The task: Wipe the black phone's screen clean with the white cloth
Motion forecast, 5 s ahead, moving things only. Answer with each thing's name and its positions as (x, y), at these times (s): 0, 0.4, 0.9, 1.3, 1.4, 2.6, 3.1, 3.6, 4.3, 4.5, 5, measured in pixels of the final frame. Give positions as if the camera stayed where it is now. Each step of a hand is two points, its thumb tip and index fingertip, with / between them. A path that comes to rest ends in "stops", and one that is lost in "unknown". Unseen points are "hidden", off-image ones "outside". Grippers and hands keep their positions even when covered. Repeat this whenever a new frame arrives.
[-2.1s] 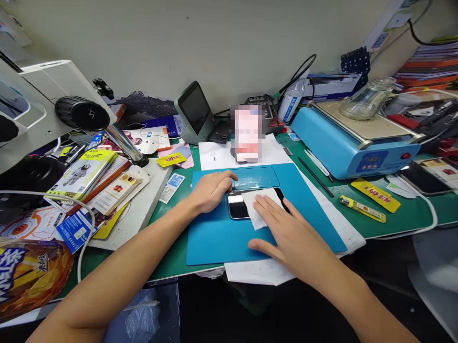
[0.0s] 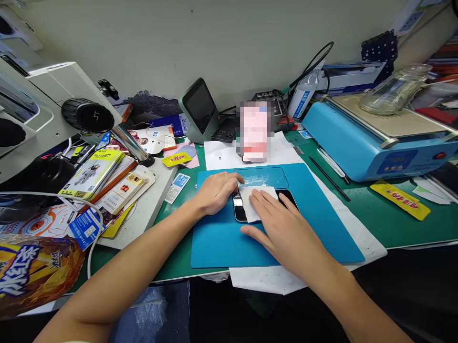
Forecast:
white cleaning cloth: (253, 200) (258, 216) (248, 216) (273, 196) (278, 194) (241, 198) (277, 205) (241, 211) (248, 204) (244, 213) (242, 204)
right hand: (242, 227)/(248, 197) (242, 241)/(249, 213) (233, 241)/(237, 210) (259, 217)/(266, 191) (266, 218)/(272, 191) (217, 225)/(234, 193) (257, 237)/(268, 200) (220, 250)/(233, 206) (227, 236)/(244, 197) (232, 251)/(237, 209) (225, 227)/(241, 196)

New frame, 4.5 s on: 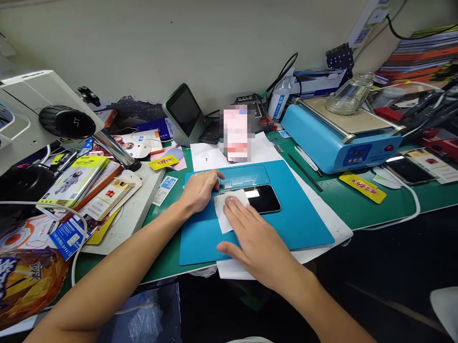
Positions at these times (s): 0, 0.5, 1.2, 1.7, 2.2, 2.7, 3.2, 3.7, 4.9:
white cleaning cloth: (229, 208) (227, 200) (235, 192) (238, 193) (271, 211) (225, 208) (270, 201) (236, 214) (295, 203)
left hand: (215, 172)/(224, 182) (216, 171)/(225, 178) (217, 173)/(227, 180) (221, 178)/(229, 183) stops
right hand: (218, 243)/(223, 205) (212, 222)/(227, 193) (218, 216)/(230, 188) (235, 216)/(236, 188) (263, 245)/(261, 205) (208, 246)/(213, 205) (262, 226)/(263, 193) (219, 256)/(227, 211) (299, 201)/(286, 195)

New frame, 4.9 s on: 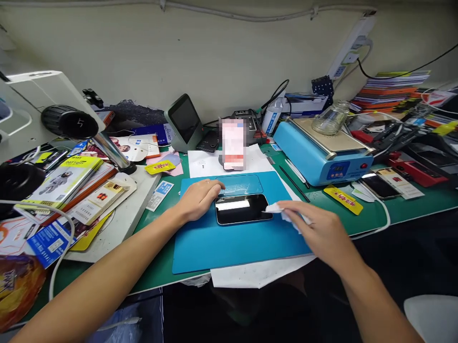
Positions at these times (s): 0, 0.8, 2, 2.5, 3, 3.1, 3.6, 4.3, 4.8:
white cleaning cloth: (285, 212) hidden (281, 191) (281, 184) (280, 187) stops
clear glass screen protector: (240, 186) (236, 182) (239, 182) (242, 187) (242, 192) (240, 192) (225, 183) (238, 184) (238, 206)
left hand: (218, 183)/(224, 191) (209, 176)/(215, 180) (217, 183)/(220, 173) (229, 200)/(231, 175) (234, 213)/(237, 177) (233, 209)/(234, 174) (230, 191)/(212, 163) (220, 197)/(221, 164) (213, 190)/(221, 193)
right hand: (288, 209)/(276, 203) (248, 178)/(245, 168) (254, 181)/(252, 171) (272, 192)/(258, 192) (269, 203)/(264, 188) (269, 202)/(280, 173) (215, 220)/(244, 181) (249, 195)/(265, 155) (239, 222)/(230, 197)

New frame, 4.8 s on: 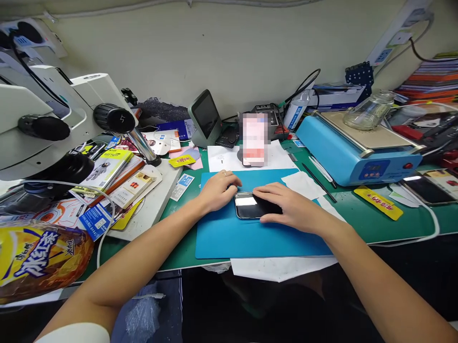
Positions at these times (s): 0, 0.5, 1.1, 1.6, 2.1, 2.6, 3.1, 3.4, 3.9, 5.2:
left hand: (234, 186)/(241, 189) (234, 190)/(238, 194) (234, 187)/(239, 191) (237, 188)/(239, 194) (239, 192)/(241, 194) (248, 216)/(241, 195) stops
right hand: (260, 219)/(250, 193) (258, 216)/(249, 193) (258, 216)/(249, 194) (258, 216)/(248, 194) (258, 216)/(248, 193) (258, 217)/(248, 195) (259, 216)/(249, 194) (259, 216)/(249, 195) (258, 216)/(250, 194) (281, 214)/(275, 190)

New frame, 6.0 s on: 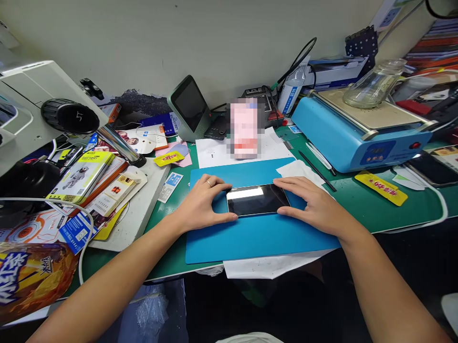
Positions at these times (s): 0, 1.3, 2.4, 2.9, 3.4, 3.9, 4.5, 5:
white cleaning cloth: (300, 173) (293, 169) (236, 201) (239, 199) (247, 197) (275, 197) (286, 203) (270, 210)
left hand: (239, 217)/(234, 187) (237, 217)/(234, 189) (233, 211)/(234, 190) (232, 209)/(234, 190) (236, 214)/(234, 189) stops
right hand: (278, 208)/(271, 182) (292, 185)/(286, 175) (208, 243)/(224, 198) (194, 231)/(224, 193) (210, 226)/(235, 191) (256, 221)/(272, 188) (267, 233)/(280, 197) (256, 241)/(261, 204)

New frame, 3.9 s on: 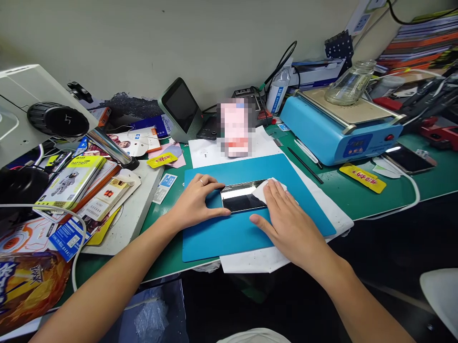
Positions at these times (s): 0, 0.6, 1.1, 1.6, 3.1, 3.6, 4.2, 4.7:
white cleaning cloth: (268, 191) (277, 196) (263, 203) (258, 202) (248, 198) (248, 198) (248, 201) (246, 195)
right hand: (250, 215)/(264, 183) (260, 226)/(272, 191) (250, 234)/(254, 199) (247, 231)/(250, 199) (235, 222)/(244, 192) (234, 222)/(244, 193) (234, 224)/(246, 196) (235, 215)/(245, 191)

